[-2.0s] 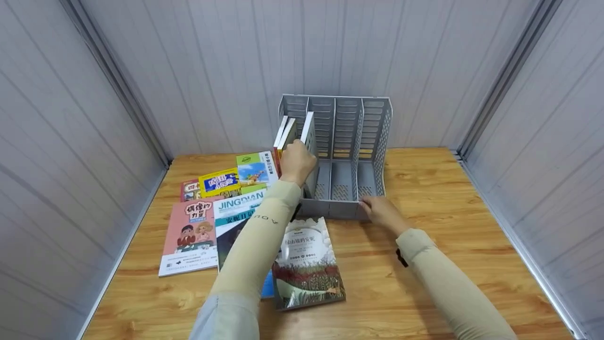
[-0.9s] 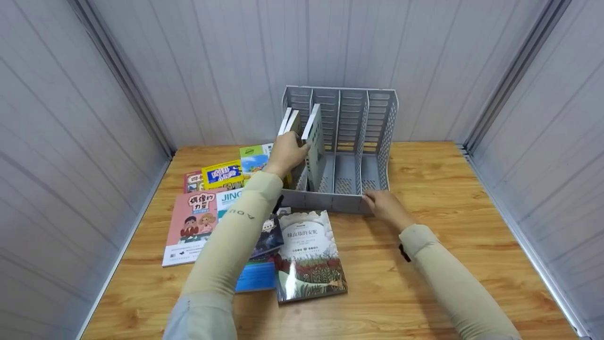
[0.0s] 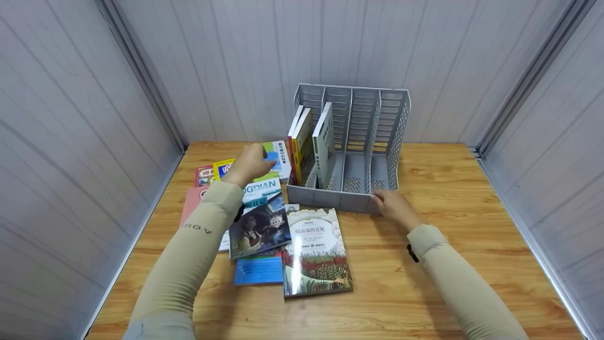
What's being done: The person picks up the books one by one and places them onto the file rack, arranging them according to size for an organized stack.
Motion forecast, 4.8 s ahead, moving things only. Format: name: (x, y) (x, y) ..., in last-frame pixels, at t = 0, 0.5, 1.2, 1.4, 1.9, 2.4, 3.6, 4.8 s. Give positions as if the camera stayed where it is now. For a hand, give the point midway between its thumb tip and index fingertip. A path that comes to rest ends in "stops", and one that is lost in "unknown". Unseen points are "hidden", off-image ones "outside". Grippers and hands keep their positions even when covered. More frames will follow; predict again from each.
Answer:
left hand: (270, 158) (251, 181) (246, 206) (246, 212) (246, 215) (245, 213) (242, 204) unknown

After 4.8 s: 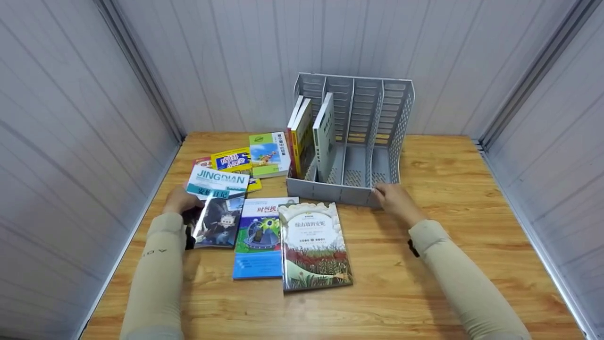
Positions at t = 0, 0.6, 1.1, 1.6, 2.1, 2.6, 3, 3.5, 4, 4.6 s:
blue and white illustrated book: (261, 236) (261, 236) (261, 236) (261, 236) (261, 240) (264, 234) (260, 230) (241, 215) (238, 190) hidden

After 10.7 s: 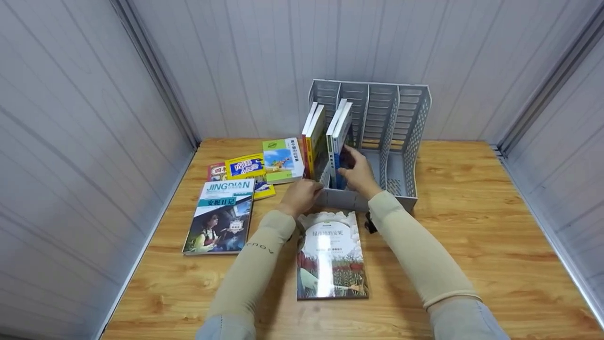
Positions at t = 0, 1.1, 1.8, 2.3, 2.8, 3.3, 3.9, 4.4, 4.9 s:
glossy book with flower-field cover: (331, 254) (331, 254) (330, 255) (334, 256) (339, 258) (339, 258) (341, 257) (342, 253) (350, 240)
right hand: (339, 155) (319, 227) (304, 245) (308, 248) (313, 253) (333, 241) (341, 240) (342, 231) (351, 212)

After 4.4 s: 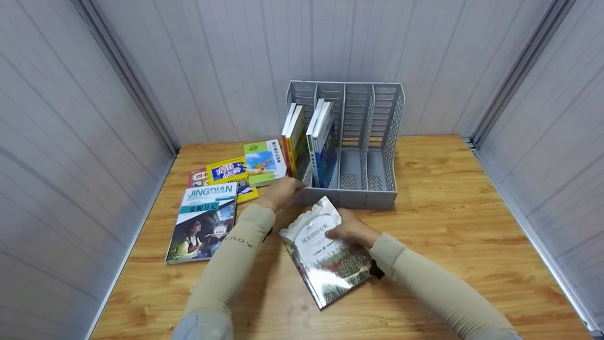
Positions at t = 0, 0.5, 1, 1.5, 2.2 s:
glossy book with flower-field cover: (327, 250) (335, 237) (340, 216) (341, 200) (320, 158)
left hand: (303, 186) (303, 181) (308, 179) (316, 183) (294, 148)
right hand: (326, 229) (334, 209) (343, 190) (345, 181) (367, 160)

